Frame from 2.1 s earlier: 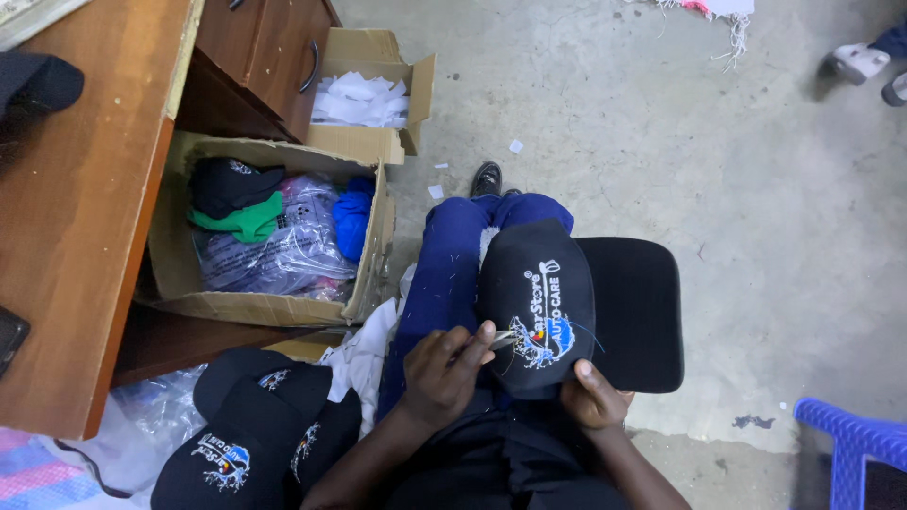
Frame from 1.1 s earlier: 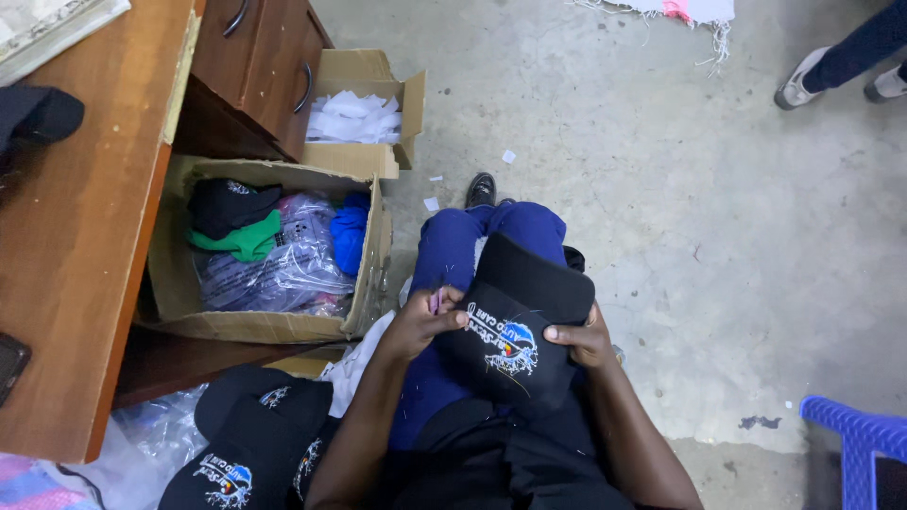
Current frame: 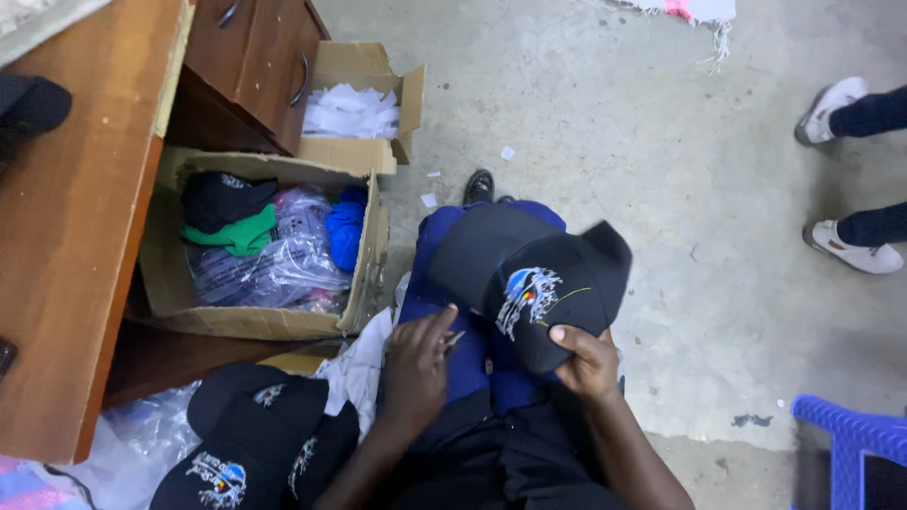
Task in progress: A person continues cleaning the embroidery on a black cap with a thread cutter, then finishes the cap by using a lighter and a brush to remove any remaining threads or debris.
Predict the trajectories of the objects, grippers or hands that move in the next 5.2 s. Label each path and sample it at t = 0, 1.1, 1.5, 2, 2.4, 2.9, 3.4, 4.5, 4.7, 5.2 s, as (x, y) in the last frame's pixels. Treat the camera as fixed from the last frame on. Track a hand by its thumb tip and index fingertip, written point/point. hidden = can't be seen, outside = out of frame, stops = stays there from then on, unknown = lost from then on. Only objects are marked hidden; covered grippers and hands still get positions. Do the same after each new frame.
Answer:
black embroidered cap: (536, 288) (510, 310) (501, 316) (507, 313) (501, 319) (508, 306) (491, 295) (525, 286) (521, 293) (529, 295)
small thread cutter: (451, 341) (507, 363) (514, 369) (504, 365) (499, 379) (414, 375) (409, 333) (490, 340) (465, 343) (461, 348)
left hand: (443, 356)/(456, 318) (510, 385)/(511, 346) (519, 391)/(519, 354) (508, 385)/(506, 350) (510, 373)/(520, 368) (455, 364)/(463, 384) (457, 332)/(452, 321) (481, 367)/(484, 332) (461, 364)/(459, 332) (466, 362)/(470, 335)
right hand: (558, 338)/(562, 296) (547, 361)/(539, 318) (545, 361)/(531, 323) (551, 362)/(535, 324) (541, 365)/(532, 329) (548, 353)/(541, 316) (547, 304)/(533, 274) (564, 328)/(589, 301) (584, 300)/(557, 294) (592, 299)/(574, 292)

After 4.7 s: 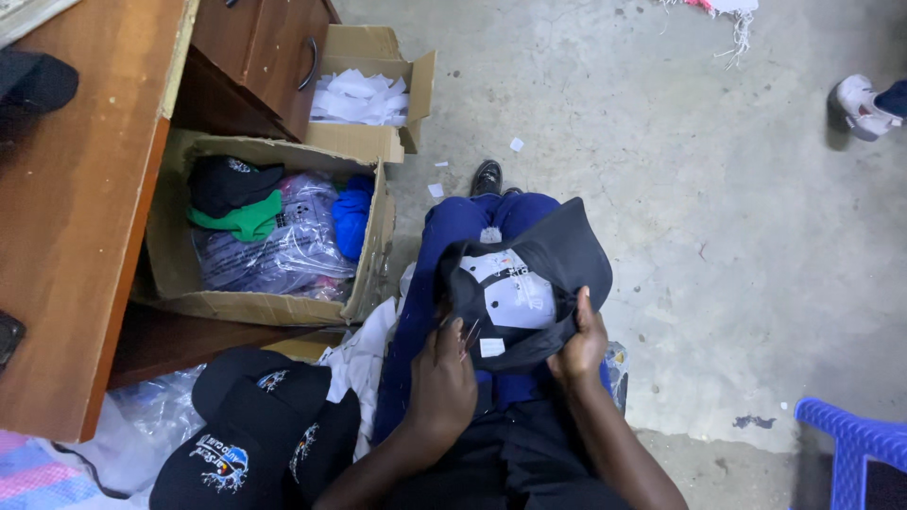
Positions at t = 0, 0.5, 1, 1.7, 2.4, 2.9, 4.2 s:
black embroidered cap: (524, 288) (532, 289) (495, 289) (466, 304) (470, 336) (474, 344) (515, 315)
small thread cutter: (466, 336) (463, 341) (402, 328) (462, 281) (440, 265) (468, 257) (495, 338)
left hand: (462, 356)/(461, 324) (467, 355)/(472, 328) (432, 323)/(440, 338) (487, 287)/(485, 300) (465, 271)/(469, 296) (490, 255)/(493, 276) (495, 364)/(487, 325)
right hand: (588, 296)/(561, 289) (597, 296)/(578, 288) (548, 310)/(534, 301) (491, 345)/(489, 306) (495, 329)/(495, 301) (486, 351)/(483, 326) (529, 333)/(531, 317)

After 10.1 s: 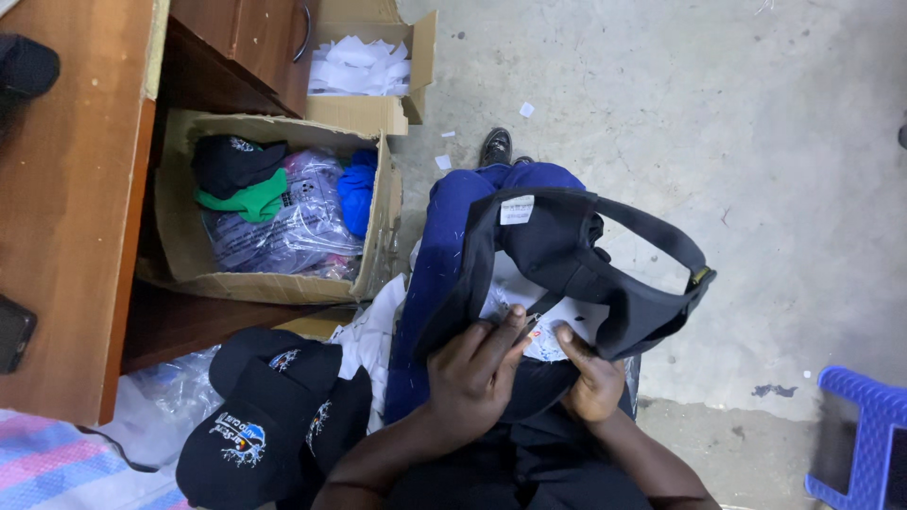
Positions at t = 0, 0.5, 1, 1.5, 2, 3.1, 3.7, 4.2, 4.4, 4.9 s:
black embroidered cap: (550, 295) (546, 297) (530, 286) (533, 275) (538, 292) (546, 290) (528, 287) (529, 274) (515, 286) (508, 324)
small thread cutter: (526, 329) (513, 330) (524, 332) (402, 276) (501, 310) (466, 276) (451, 273) hidden hidden hidden
left hand: (526, 347)/(521, 318) (526, 346)/(512, 313) (519, 332)/(521, 318) (397, 286)/(410, 259) (493, 332)/(499, 282) (479, 281)/(460, 237) (458, 268)/(434, 236) (450, 267)/(452, 237) (444, 267)/(447, 217) (459, 269)/(469, 258)
right hand: (545, 365)/(558, 328) (551, 358)/(549, 331) (567, 364)/(536, 331) (551, 289)/(564, 256) (520, 287)/(589, 230) (582, 315)/(595, 258) (572, 309)/(549, 252) (615, 308)/(566, 263) (616, 310)/(561, 272) (604, 334)/(552, 310)

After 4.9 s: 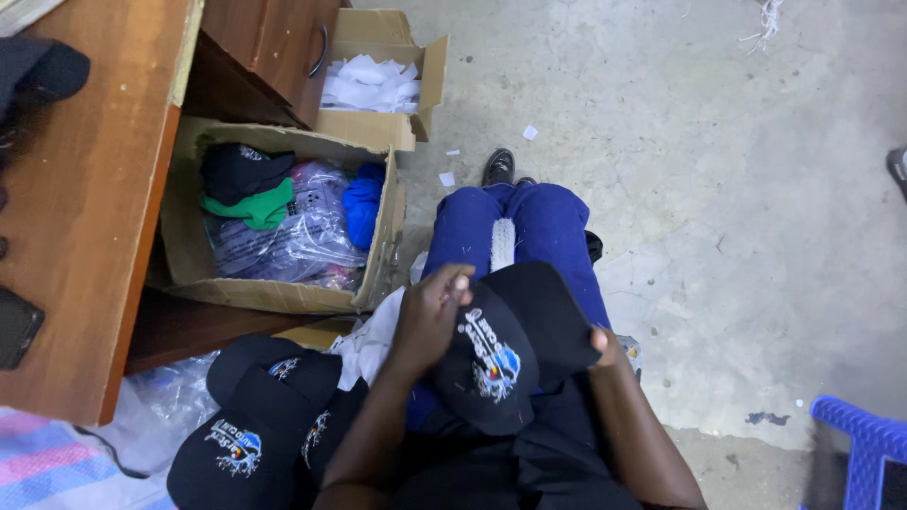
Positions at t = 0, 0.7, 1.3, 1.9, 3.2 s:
black embroidered cap: (510, 344) (440, 238) (520, 263) (508, 301) (509, 303)
small thread cutter: hidden (379, 299) (421, 306) (501, 316) (520, 342)
left hand: (466, 289)/(475, 279) (407, 289)/(396, 281) (437, 304)/(449, 322) (518, 330)/(516, 281) (507, 354)/(519, 331)
right hand: (602, 358)/(553, 332) (560, 310)/(545, 294) (569, 304)/(561, 279) (548, 321)/(527, 305) (559, 341)/(539, 311)

